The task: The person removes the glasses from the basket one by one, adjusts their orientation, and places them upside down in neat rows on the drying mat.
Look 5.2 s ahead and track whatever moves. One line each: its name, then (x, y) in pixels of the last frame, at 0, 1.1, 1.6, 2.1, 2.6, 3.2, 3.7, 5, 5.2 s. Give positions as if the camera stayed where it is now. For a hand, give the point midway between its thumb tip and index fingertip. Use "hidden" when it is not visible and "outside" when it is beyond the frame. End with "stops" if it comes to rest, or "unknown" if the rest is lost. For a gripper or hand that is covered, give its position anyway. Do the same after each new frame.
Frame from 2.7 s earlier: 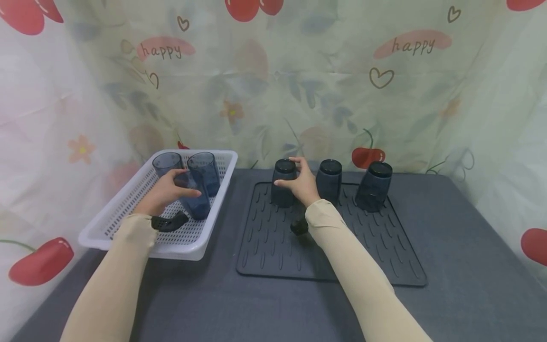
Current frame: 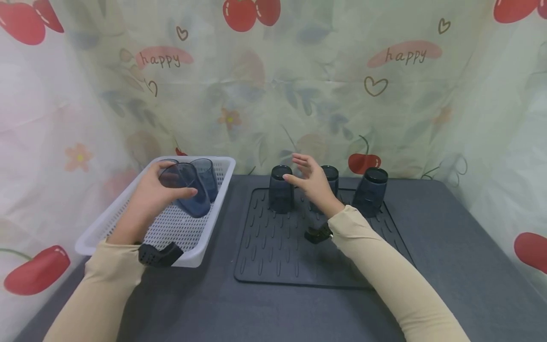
translucent dark blue glass: (186, 189) (233, 188) (253, 192) (270, 200) (280, 206) (285, 209) (288, 213) (293, 216) (295, 217)
left hand: (190, 175) (215, 174) (233, 182) (248, 191) (259, 196) (267, 200) (268, 203) (271, 206) (273, 208)
right hand: (288, 165) (295, 171) (295, 180) (293, 192) (294, 199) (296, 205) (297, 209) (301, 217) (301, 218)

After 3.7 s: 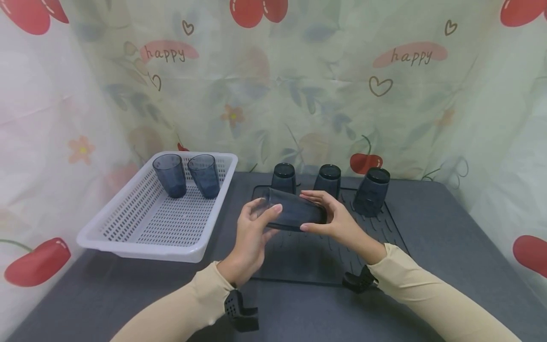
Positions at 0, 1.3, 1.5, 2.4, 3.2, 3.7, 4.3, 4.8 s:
translucent dark blue glass: (291, 211) (296, 214) (297, 215) (300, 221) (305, 223) (310, 223) (323, 218) (340, 217)
left hand: (272, 200) (274, 203) (276, 206) (283, 227) (299, 237) (292, 235) (278, 242) (272, 247)
right hand: (300, 207) (303, 215) (304, 216) (313, 209) (308, 204) (312, 205) (325, 202) (343, 200)

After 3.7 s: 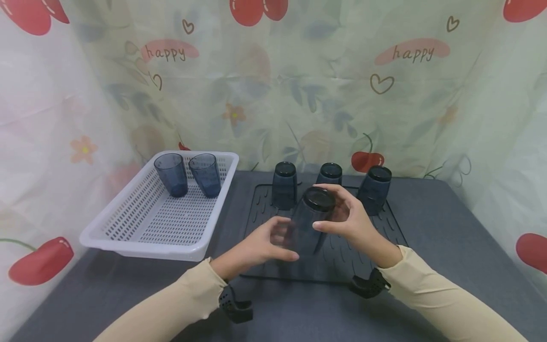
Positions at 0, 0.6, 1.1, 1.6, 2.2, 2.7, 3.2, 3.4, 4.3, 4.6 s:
translucent dark blue glass: (311, 222) (324, 216) (341, 216) (359, 221) (375, 223) (382, 225) (385, 228) stops
left hand: (293, 234) (279, 241) (273, 246) stops
right hand: (313, 203) (327, 200) (344, 199) (360, 202) (373, 202) (380, 203) (383, 207) (384, 208) (384, 212) (384, 213)

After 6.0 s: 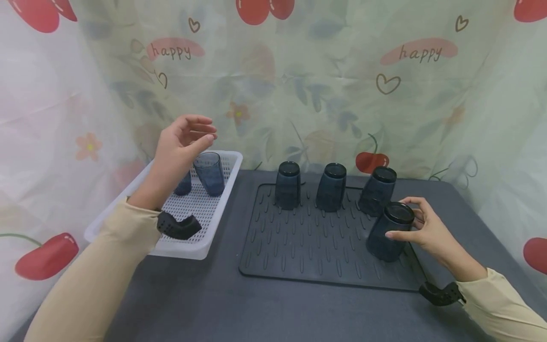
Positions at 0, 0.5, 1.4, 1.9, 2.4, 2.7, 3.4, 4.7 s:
translucent dark blue glass: (182, 184) (182, 184) (182, 184) (182, 184) (182, 184) (182, 184) (175, 175) (176, 179)
left hand: (216, 131) (183, 125) (171, 148) (171, 155) (172, 159) (175, 161) stops

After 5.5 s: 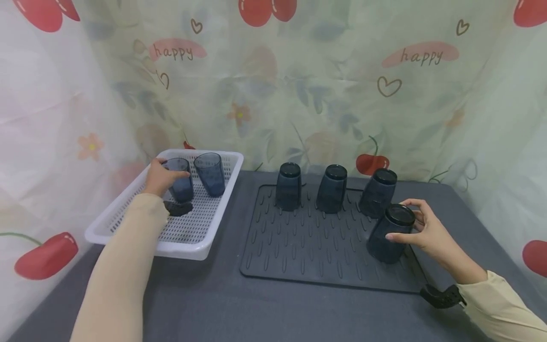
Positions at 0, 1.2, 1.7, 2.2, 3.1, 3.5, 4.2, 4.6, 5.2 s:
translucent dark blue glass: (179, 181) (179, 193) (183, 181) (198, 175) (256, 188) (278, 192) (302, 203) (308, 205) (313, 207)
left hand: (180, 167) (185, 177) (187, 164) (201, 161) (239, 176) (256, 181) (276, 189) (284, 191) (287, 193)
right hand: (389, 216) (390, 214) (398, 196) (403, 187) (374, 191) (359, 193) (333, 205) (325, 209) (323, 210)

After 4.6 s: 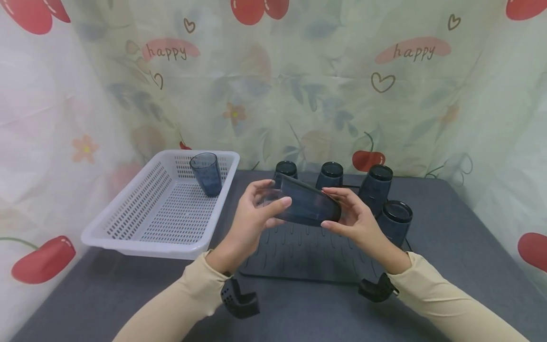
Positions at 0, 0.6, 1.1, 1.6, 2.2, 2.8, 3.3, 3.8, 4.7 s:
translucent dark blue glass: (304, 202) (309, 204) (309, 206) (311, 209) (310, 212) (312, 217) (312, 220) (311, 224) (318, 221)
left hand: (280, 189) (283, 190) (284, 192) (285, 199) (286, 212) (292, 224) (298, 232) (305, 241) (293, 230)

